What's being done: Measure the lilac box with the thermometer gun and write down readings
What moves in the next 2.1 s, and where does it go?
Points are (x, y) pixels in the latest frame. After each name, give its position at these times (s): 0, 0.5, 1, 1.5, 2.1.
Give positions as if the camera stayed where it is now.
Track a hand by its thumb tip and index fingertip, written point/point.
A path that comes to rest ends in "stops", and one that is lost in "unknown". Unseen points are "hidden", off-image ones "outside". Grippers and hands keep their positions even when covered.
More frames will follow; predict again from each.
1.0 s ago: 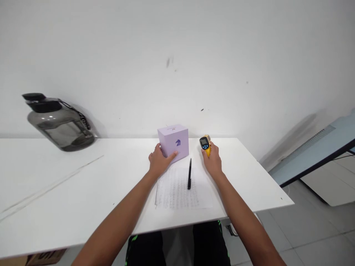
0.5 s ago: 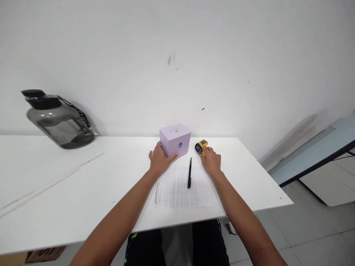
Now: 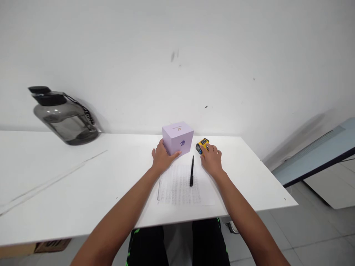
black pen: (192, 171) (187, 159) (220, 159) (213, 159) (213, 159)
right hand: (203, 155)/(199, 147) (194, 158)/(191, 161) (208, 150)/(201, 160) (197, 156)/(200, 165) (197, 157)/(200, 166)

